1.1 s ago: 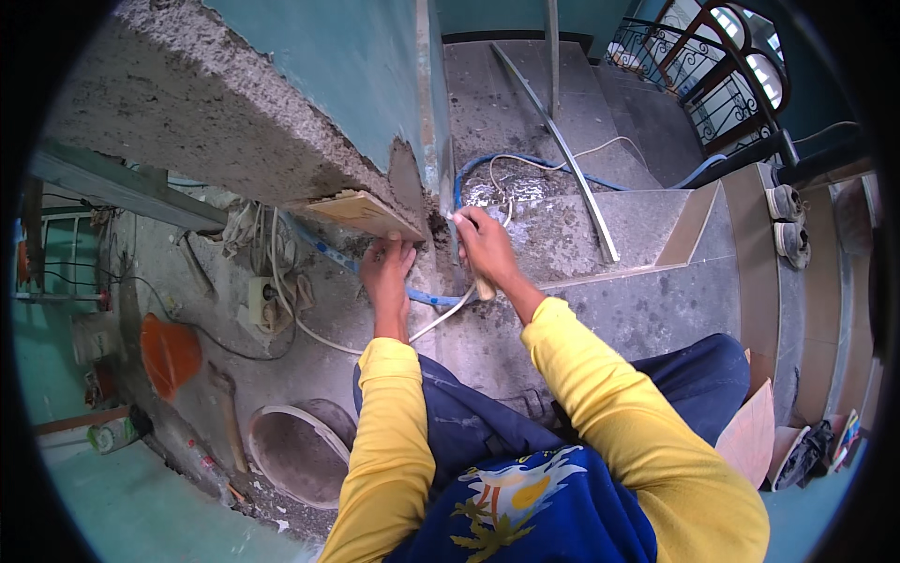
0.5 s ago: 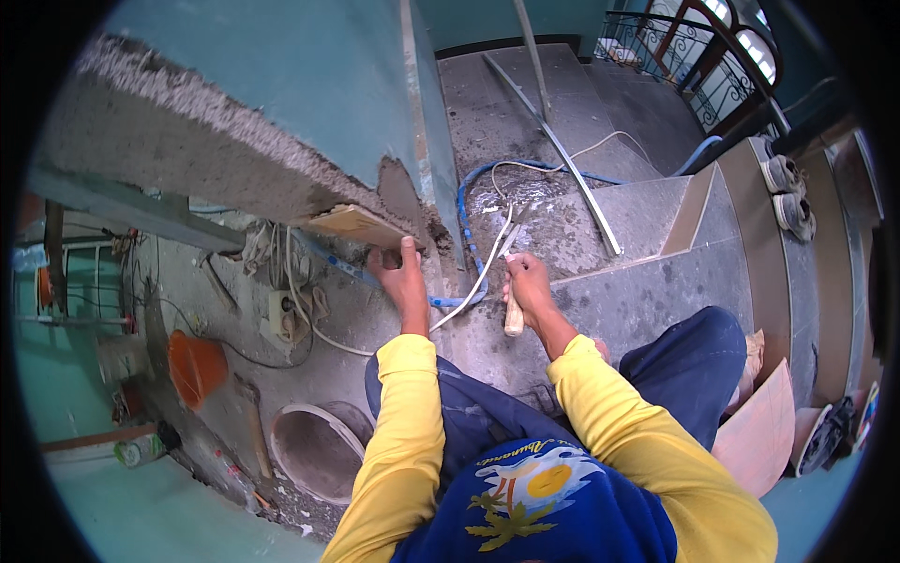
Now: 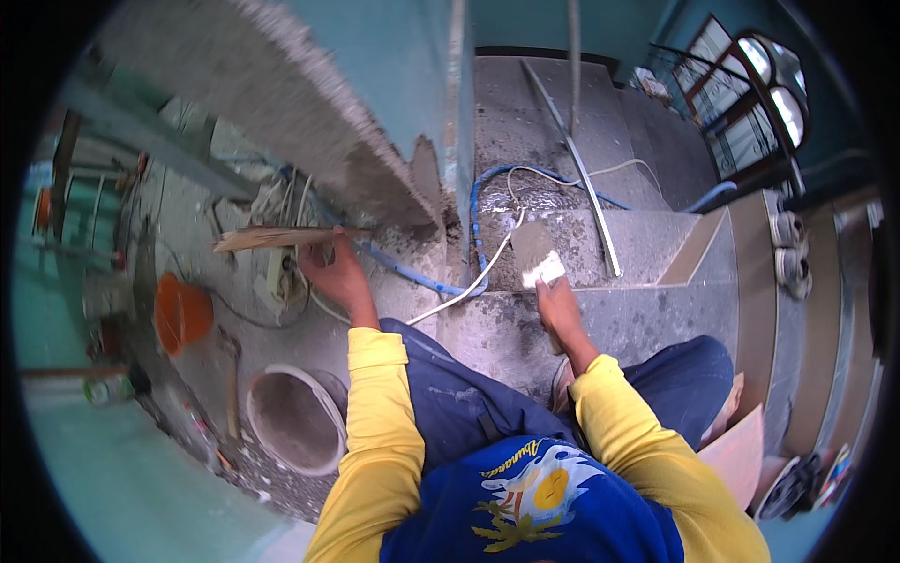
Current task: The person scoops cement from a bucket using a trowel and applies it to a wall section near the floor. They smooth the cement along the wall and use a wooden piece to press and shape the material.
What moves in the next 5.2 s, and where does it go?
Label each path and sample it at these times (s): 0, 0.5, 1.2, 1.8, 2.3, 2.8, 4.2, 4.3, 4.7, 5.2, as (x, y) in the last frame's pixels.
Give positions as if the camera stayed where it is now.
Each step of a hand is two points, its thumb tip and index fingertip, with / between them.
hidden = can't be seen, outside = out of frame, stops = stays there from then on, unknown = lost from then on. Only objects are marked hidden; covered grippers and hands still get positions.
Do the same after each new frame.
trowel with wooden handle: (541, 267) (483, 233) (487, 241) (466, 218) (458, 220) (469, 244) (451, 256) (432, 259) (283, 451) (316, 497)
flat wooden board: (284, 238) (306, 255) (310, 247) (312, 247) (311, 246) (311, 238) (242, 497) (264, 516) (275, 490) (275, 490)
left hand: (341, 230)/(312, 240) (332, 247)/(312, 258) (339, 241)/(316, 251) (336, 241)/(316, 251) (337, 240)/(316, 249) (325, 243)/(305, 254) (237, 525)/(248, 509) (257, 547)/(257, 535) (448, 476)/(368, 496) outside
right hand: (533, 284)/(549, 281) (491, 267)/(499, 244) (499, 273)/(503, 252) (483, 254)/(491, 234) (473, 257)/(479, 235) (466, 278)/(473, 259) (474, 289)/(478, 272) (461, 295)/(462, 278) (311, 484)/(286, 461) (384, 535)/(377, 512)

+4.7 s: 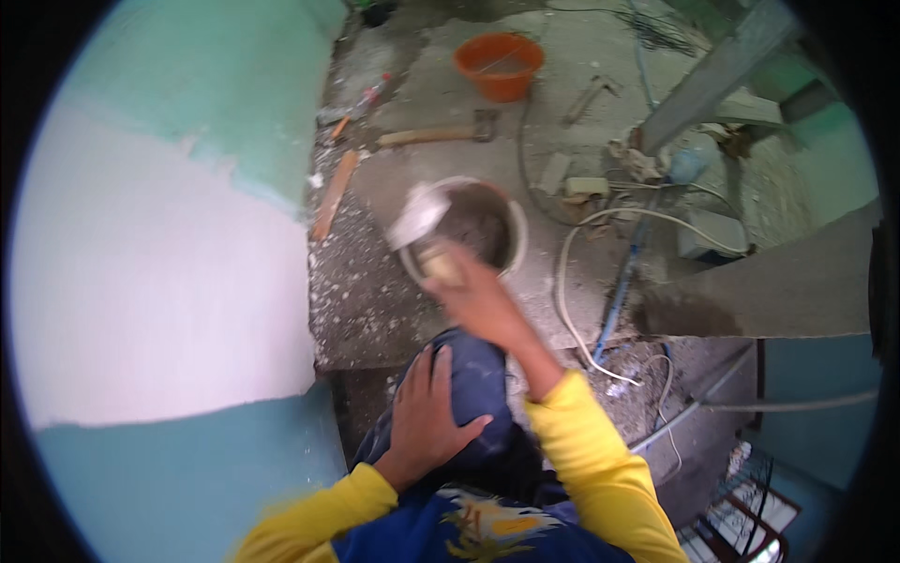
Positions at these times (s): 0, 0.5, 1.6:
trowel with wooden handle: (420, 225) (359, 255) (359, 255)
left hand: (484, 419)/(441, 352) (414, 492)/(368, 414) (447, 323)/(445, 314)
right hand: (429, 286)/(437, 249) (377, 362)/(393, 344) (524, 466)/(595, 468)

